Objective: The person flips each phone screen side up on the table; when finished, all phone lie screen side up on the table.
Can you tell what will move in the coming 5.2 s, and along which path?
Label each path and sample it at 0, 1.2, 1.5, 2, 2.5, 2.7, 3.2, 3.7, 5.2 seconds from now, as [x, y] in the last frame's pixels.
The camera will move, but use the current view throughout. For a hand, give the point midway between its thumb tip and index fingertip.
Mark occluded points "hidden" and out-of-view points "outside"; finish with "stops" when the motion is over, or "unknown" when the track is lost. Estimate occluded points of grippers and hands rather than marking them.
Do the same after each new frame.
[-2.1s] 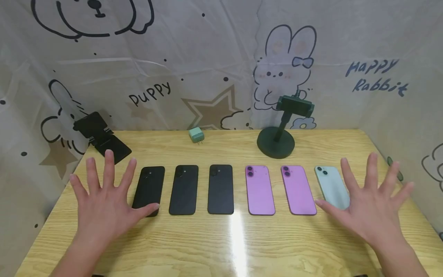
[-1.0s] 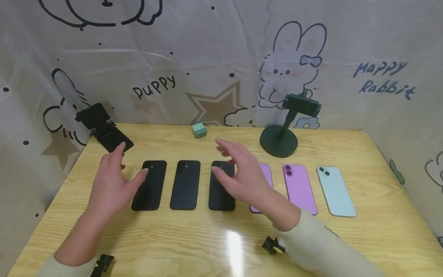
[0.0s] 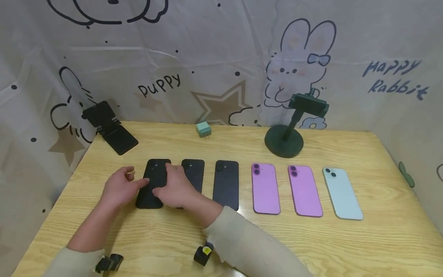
black smartphone: [153, 183] [151, 178] [146, 176] [146, 172] [149, 170] [149, 169] [146, 172] [150, 175] [150, 182]
left hand: [141, 173] [145, 175] [139, 169] [141, 163] [146, 164] [148, 165] [144, 162] [142, 168] [141, 176]
right hand: [162, 174] [167, 170] [160, 170] [151, 170] [149, 163] [148, 161] [153, 165] [163, 169] [163, 175]

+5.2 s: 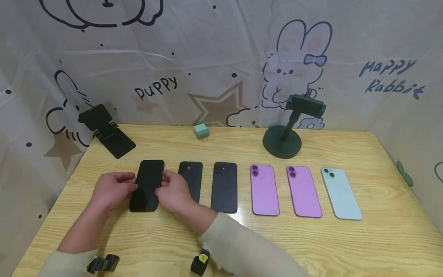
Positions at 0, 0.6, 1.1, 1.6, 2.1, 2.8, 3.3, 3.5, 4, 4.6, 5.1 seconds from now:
black smartphone: [190, 185] [190, 185] [190, 185] [190, 185] [187, 186] [187, 179] [188, 177] [187, 176] [183, 177] [185, 177] [186, 182]
left hand: [138, 179] [139, 178] [167, 173] [181, 178] [177, 178] [181, 171] [183, 168] [185, 169] [181, 167] [176, 169] [177, 176]
right hand: [161, 178] [162, 180] [189, 176] [201, 176] [200, 177] [192, 176] [188, 173] [185, 172] [184, 173] [197, 171] [198, 177]

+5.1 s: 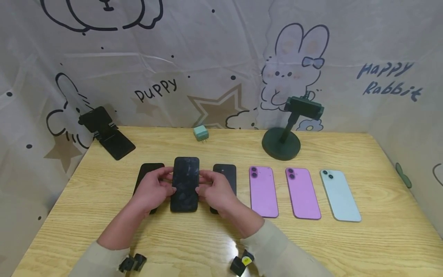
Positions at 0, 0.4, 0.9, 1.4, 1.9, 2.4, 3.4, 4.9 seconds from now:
left hand: [176, 177] [176, 179] [173, 178] [172, 179] [184, 176] [210, 180] [216, 179] [222, 170]
right hand: [198, 178] [195, 180] [197, 181] [198, 182] [214, 181] [236, 180] [235, 182] [230, 175]

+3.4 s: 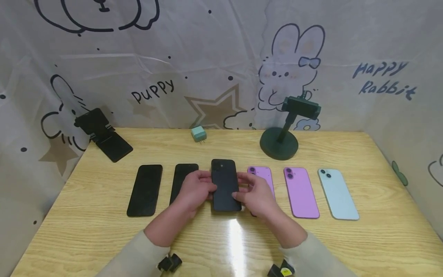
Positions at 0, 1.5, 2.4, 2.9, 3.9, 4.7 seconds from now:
left hand: [214, 180] [220, 171] [216, 172] [216, 176] [213, 177] [250, 181]
right hand: [233, 183] [229, 176] [237, 177] [239, 179] [237, 184] [275, 181]

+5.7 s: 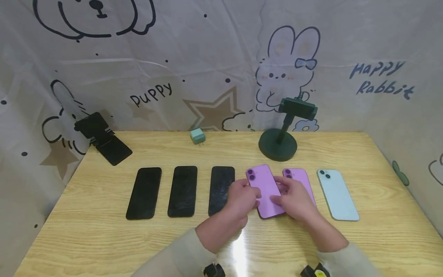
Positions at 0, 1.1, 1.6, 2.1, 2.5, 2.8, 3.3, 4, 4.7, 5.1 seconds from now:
left hand: [251, 186] [260, 181] [260, 180] [253, 179] [250, 180] [250, 182] [248, 185] [249, 184] [275, 184] [294, 191]
right hand: [271, 186] [267, 183] [264, 184] [272, 180] [274, 183] [274, 184] [274, 185] [274, 187] [301, 182] [307, 185]

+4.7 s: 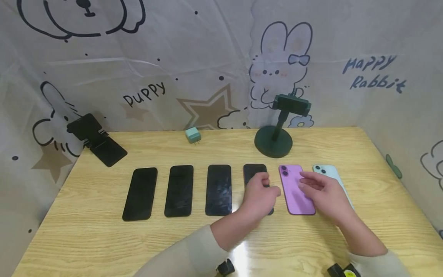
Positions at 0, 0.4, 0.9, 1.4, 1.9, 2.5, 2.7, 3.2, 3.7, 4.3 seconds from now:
pink smartphone: [296, 189] [296, 189] [299, 188] [305, 186] [305, 180] [305, 179] [304, 179] [307, 181] [304, 184] [300, 186]
left hand: [271, 181] [290, 188] [289, 183] [290, 184] [300, 177] [296, 173] [295, 173] [292, 178] [292, 182] [291, 184]
right hand: [297, 178] [302, 181] [303, 185] [308, 184] [304, 182] [310, 181] [313, 179] [314, 181] [313, 184] [309, 187]

